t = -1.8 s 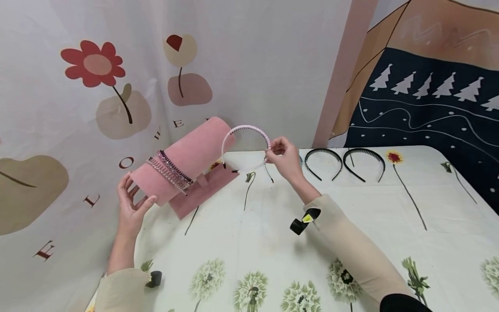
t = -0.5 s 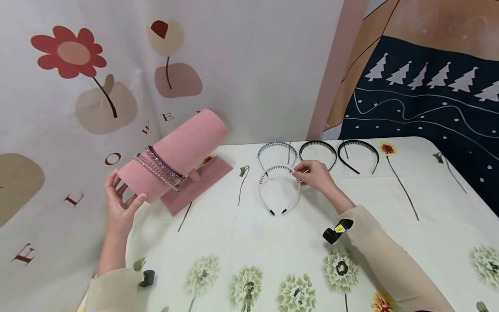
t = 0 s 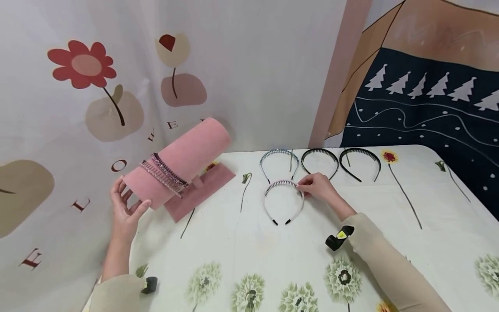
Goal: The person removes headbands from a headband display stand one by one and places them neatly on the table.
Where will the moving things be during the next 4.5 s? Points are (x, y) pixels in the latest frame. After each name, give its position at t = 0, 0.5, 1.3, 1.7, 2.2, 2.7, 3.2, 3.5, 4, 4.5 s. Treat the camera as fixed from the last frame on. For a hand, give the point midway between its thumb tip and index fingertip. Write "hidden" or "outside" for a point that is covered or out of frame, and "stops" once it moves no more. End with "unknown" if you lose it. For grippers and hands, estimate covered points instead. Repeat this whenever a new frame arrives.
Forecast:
black headband with purple beads: (169, 171) (169, 171) (169, 171) (169, 171) (169, 171) (169, 171) (169, 171) (168, 169) (171, 164) (185, 152)
right hand: (291, 187) (291, 188) (288, 179) (268, 172) (230, 172) (201, 178) (178, 183) (172, 183) (180, 179) (198, 176)

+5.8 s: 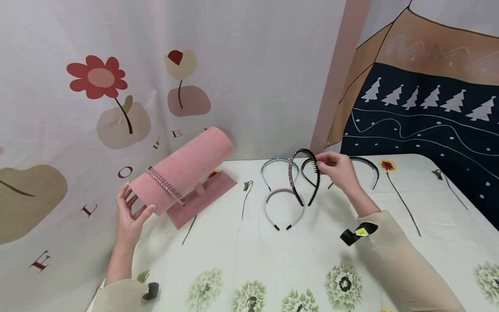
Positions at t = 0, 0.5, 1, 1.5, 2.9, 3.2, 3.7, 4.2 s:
black headband with purple beads: (302, 151) (322, 169) (326, 184) (328, 188) stops
right hand: (311, 161) (331, 175) (334, 186) (336, 192) (325, 179) (312, 177) (277, 176) (227, 189)

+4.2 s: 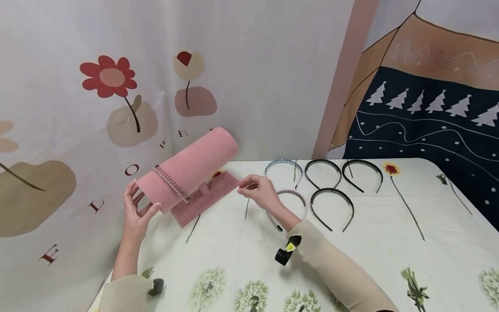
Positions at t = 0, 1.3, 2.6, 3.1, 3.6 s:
silver-pink rhinestone headband: (172, 183) (166, 180) (213, 142) (232, 126) hidden
right hand: (231, 189) (179, 193) (231, 165) (245, 154) unknown

